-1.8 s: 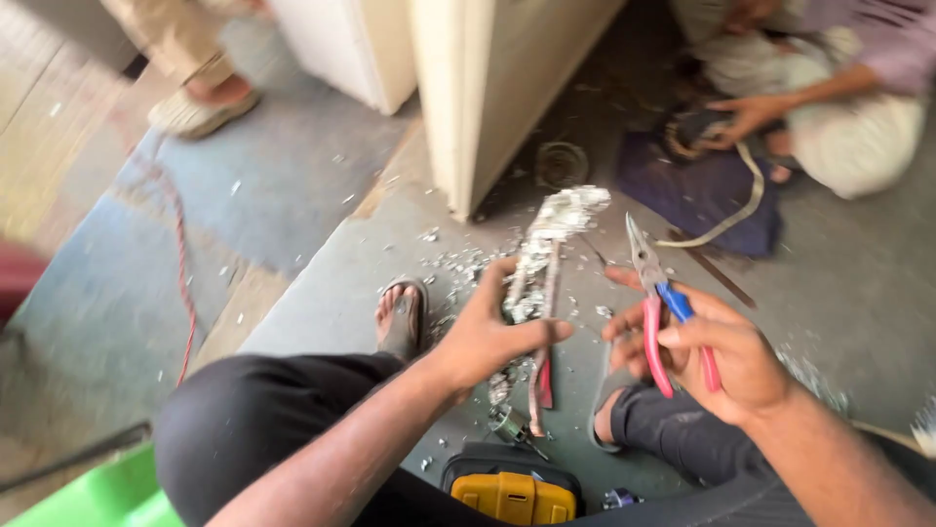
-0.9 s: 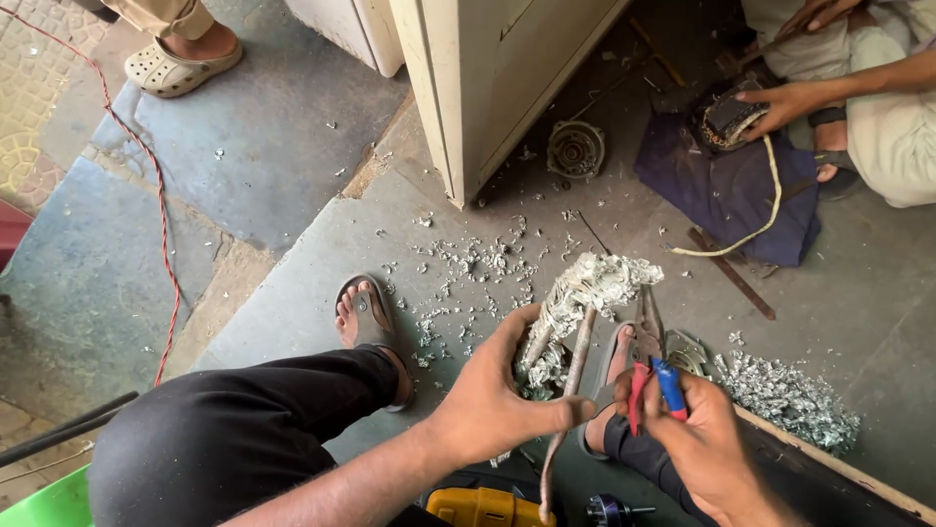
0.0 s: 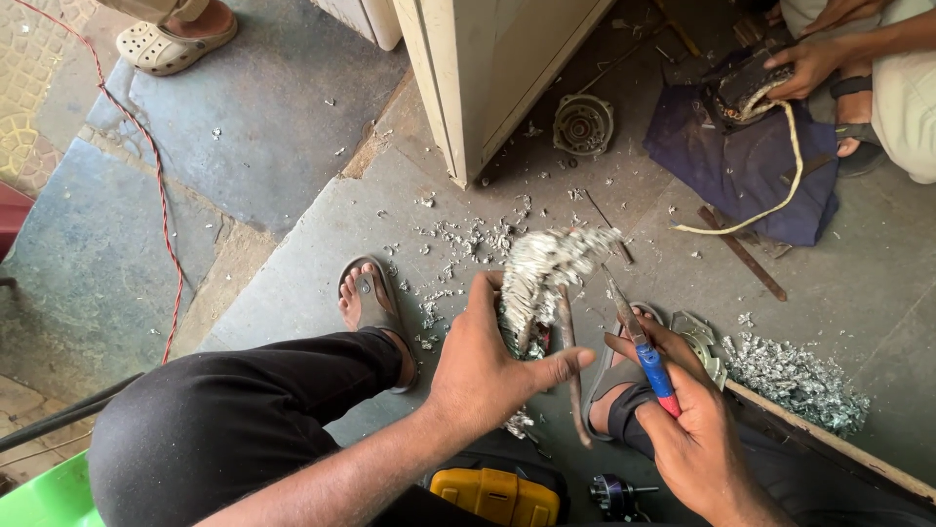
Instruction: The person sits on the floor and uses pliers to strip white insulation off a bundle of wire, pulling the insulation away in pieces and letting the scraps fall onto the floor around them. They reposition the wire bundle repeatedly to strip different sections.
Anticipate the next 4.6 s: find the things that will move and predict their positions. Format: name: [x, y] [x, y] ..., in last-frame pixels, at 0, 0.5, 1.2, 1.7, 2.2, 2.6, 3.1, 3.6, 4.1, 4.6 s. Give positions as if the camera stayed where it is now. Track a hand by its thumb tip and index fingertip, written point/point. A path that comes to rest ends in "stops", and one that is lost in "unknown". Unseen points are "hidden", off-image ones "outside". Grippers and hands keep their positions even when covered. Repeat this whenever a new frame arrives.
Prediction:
needle-nose pliers with red and blue handles: [639, 340] [638, 337] [636, 335] [650, 333] [654, 345] [650, 343] [687, 340] [699, 387] [820, 337] [638, 353]
bundle of copper tubing with shredded silvery-white covering: [538, 284] [545, 284] [560, 286] [575, 287] [581, 296] [575, 308] [560, 338] [546, 382] [503, 354] [543, 331]
left hand: [590, 366]/[517, 289] [593, 366]/[526, 285] [605, 362]/[546, 287] [600, 356]/[553, 285] [615, 362]/[568, 298] [593, 344]/[598, 334] [577, 346]/[589, 378] [558, 386]/[559, 403] [496, 316]/[521, 357] [557, 351]/[563, 340]
right hand: [645, 396]/[617, 341] [654, 399]/[618, 340] [649, 393]/[625, 342] [650, 371]/[656, 323] [622, 365]/[623, 363] [627, 348]/[642, 342] [712, 333]/[718, 329] [720, 367]/[751, 358] [777, 358]/[762, 334] [613, 385]/[608, 355]

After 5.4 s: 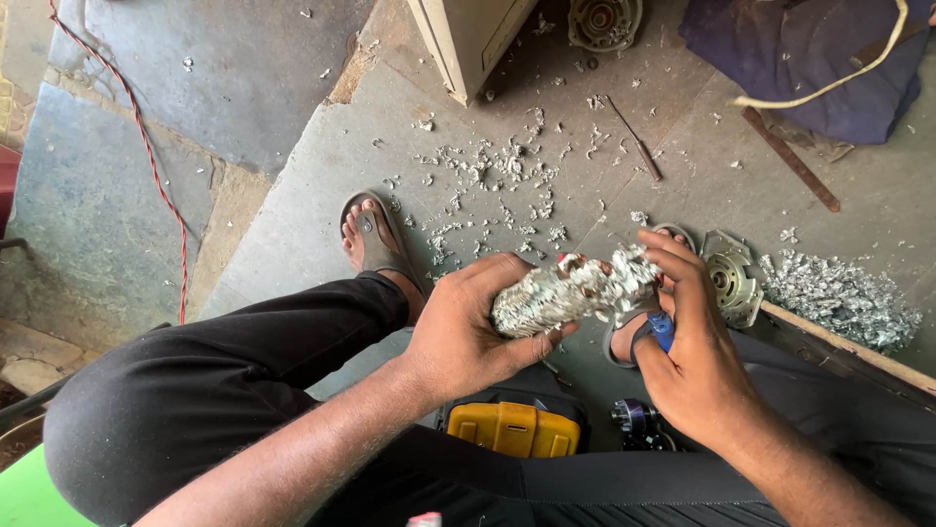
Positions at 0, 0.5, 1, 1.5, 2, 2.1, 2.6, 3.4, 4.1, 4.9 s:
needle-nose pliers with red and blue handles: [658, 321] [671, 350] [680, 368] [723, 312] [695, 414] [685, 415] [672, 389] [736, 369] [747, 339] [656, 348]
bundle of copper tubing with shredded silvery-white covering: [559, 297] [585, 325] [580, 338] [579, 323] [538, 407] [535, 405] [591, 329] [599, 328] [568, 274] [604, 339]
left hand: [559, 338]/[549, 293] [571, 371]/[563, 319] [567, 383]/[564, 335] [619, 409]/[618, 365] [513, 488]/[515, 446] [514, 475]/[508, 415] [540, 351]/[560, 300] [601, 401]/[617, 350] [586, 319]/[580, 274] [622, 419]/[619, 330]
right hand: [652, 331]/[648, 256] [643, 347]/[653, 283] [650, 354]/[661, 313] [706, 277]/[738, 267] [681, 377]/[715, 372] [695, 380]/[707, 380] [634, 415]/[632, 408] [702, 372]/[707, 351] [707, 347]/[678, 330] [626, 346]/[662, 300]

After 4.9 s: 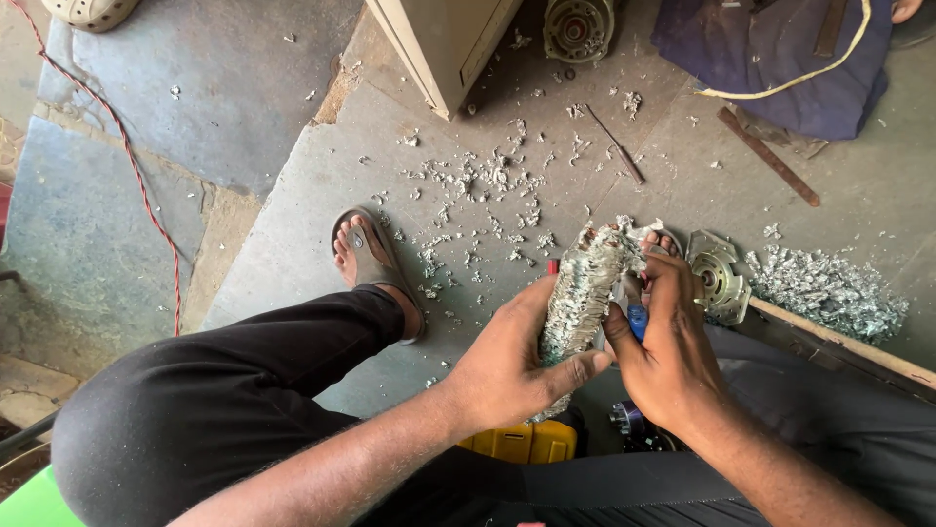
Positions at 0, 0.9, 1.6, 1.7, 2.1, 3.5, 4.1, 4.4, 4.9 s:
needle-nose pliers with red and blue handles: [635, 307] [637, 324] [661, 384] [659, 384] [641, 354] [615, 333] [624, 329] [626, 330] [646, 347]
bundle of copper tubing with shredded silvery-white covering: [582, 296] [554, 294] [517, 369] [520, 371] [558, 295] [550, 317] [566, 307] [572, 301] [581, 317]
left hand: [603, 367]/[596, 287] [584, 349]/[585, 308] [484, 422]/[492, 399] [471, 420]/[488, 391] [510, 308]/[547, 234] [575, 360]/[558, 268] [587, 361]/[572, 273] [593, 359]/[563, 283] [604, 384]/[567, 282]
right hand: [607, 309]/[637, 261] [615, 353]/[618, 335] [684, 355]/[674, 347] [682, 341]/[683, 345] [632, 431]/[641, 395] [603, 350]/[616, 291] [596, 339]/[625, 280] [592, 345]/[636, 267] [619, 362]/[628, 332]

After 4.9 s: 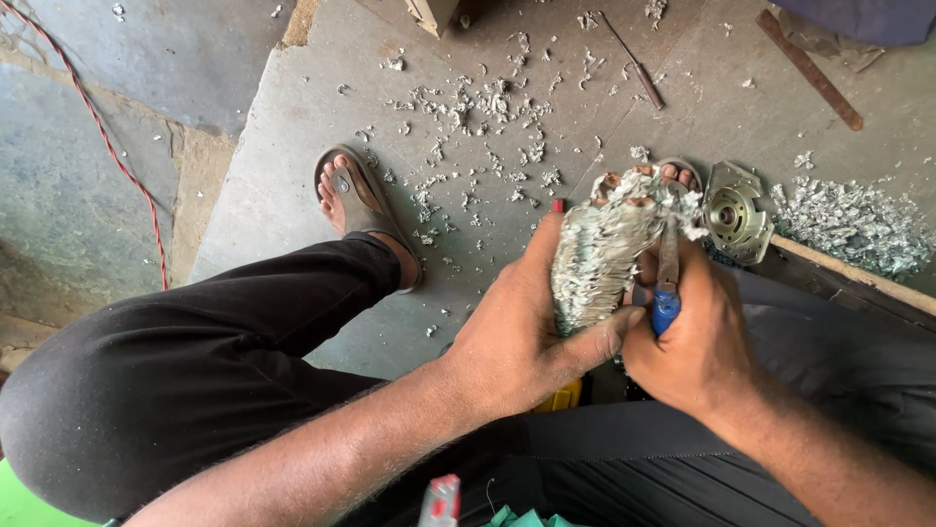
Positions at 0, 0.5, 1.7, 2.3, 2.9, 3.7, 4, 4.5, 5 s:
needle-nose pliers with red and blue handles: [667, 285] [705, 296] [603, 323] [697, 276] [622, 297] [625, 315] [635, 322] [681, 311] [711, 321]
bundle of copper tubing with shredded silvery-white covering: [600, 256] [538, 290] [538, 239] [360, 110] [520, 247] [536, 260] [540, 259] [498, 263] [494, 286]
left hand: [624, 329]/[584, 216] [527, 364]/[554, 236] [499, 247]/[511, 195] [384, 165]/[356, 76] [549, 289]/[504, 200] [560, 328]/[556, 252] [547, 325]/[556, 262] [482, 331]/[502, 287] [439, 341]/[481, 267]
right hand: [635, 302]/[647, 270] [695, 277]/[716, 265] [607, 392]/[606, 359] [695, 292]/[704, 268] [616, 334]/[605, 281] [605, 348]/[574, 330] [616, 349]/[594, 353] [648, 331]/[651, 302] [694, 323]/[727, 295]

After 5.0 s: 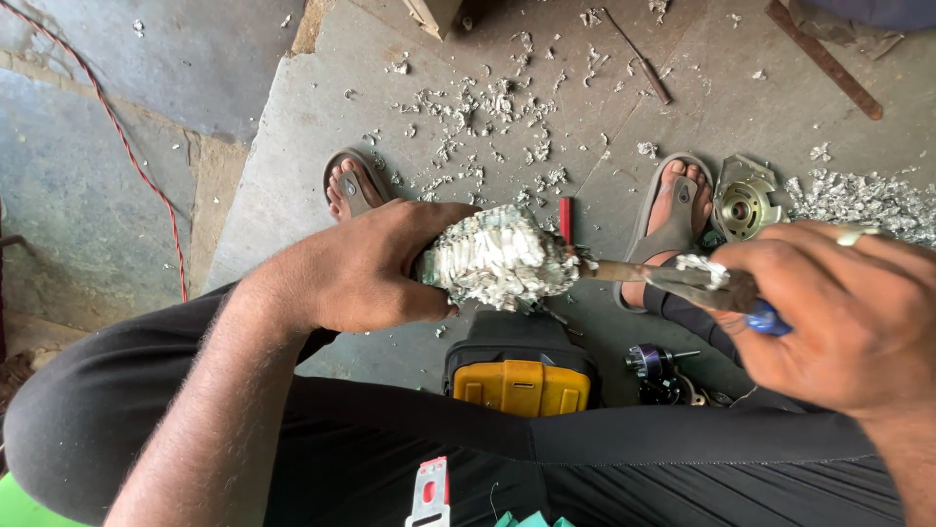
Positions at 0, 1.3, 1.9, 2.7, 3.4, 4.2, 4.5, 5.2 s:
needle-nose pliers with red and blue handles: [727, 291] [612, 349] [662, 310] [649, 287] [628, 298] [629, 285] [687, 272] [696, 310]
bundle of copper tubing with shredded silvery-white covering: [497, 259] [550, 255] [532, 272] [541, 312] [523, 318] [506, 302] [508, 275] [505, 189]
left hand: [440, 314]/[484, 241] [604, 319]/[559, 243] [565, 329]/[579, 257] [576, 351]/[598, 303] [558, 366]/[567, 342] [531, 335]/[525, 296] [540, 287]/[542, 243] [576, 244]/[499, 141]
right hand: [709, 294]/[744, 263] [578, 362]/[579, 361] [631, 334]/[656, 239] [631, 294]/[652, 222] [612, 318]/[626, 278] [604, 311]/[607, 277] [640, 299]/[634, 289] [641, 321]/[642, 331]

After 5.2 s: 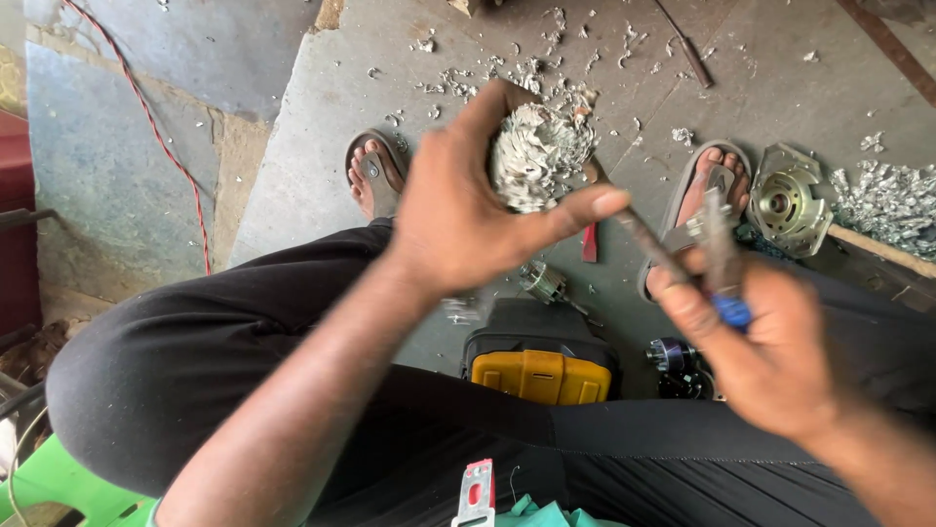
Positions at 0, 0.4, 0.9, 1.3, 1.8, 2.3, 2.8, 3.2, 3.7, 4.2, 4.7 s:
needle-nose pliers with red and blue handles: [722, 285] [794, 287] [713, 291] [634, 345] [793, 327] [879, 303] [888, 315] [919, 371] outside [746, 360] [905, 326]
bundle of copper tubing with shredded silvery-white covering: [537, 161] [529, 232] [524, 206] [571, 169] [666, 97] [681, 96] [708, 120] [692, 117] [679, 217] [650, 311] [632, 350]
left hand: [607, 214]/[534, 111] [524, 259]/[533, 196] [574, 262]/[563, 183] [636, 196]/[578, 128] [720, 188]/[687, 61] [757, 84]/[706, 73] [811, 75]/[766, 79] [784, 144]/[731, 100] [770, 413]/[719, 197] [733, 481]/[678, 312] [671, 409]/[596, 278]
right hand: [666, 296]/[666, 306] [781, 295]/[771, 254] [684, 324]/[701, 321] [603, 368]/[589, 391] [835, 348]/[749, 402] [802, 312]/[763, 314] [847, 282]/[854, 276] [839, 355]/[811, 342] outside [703, 363]/[728, 309] [796, 304]/[795, 233]

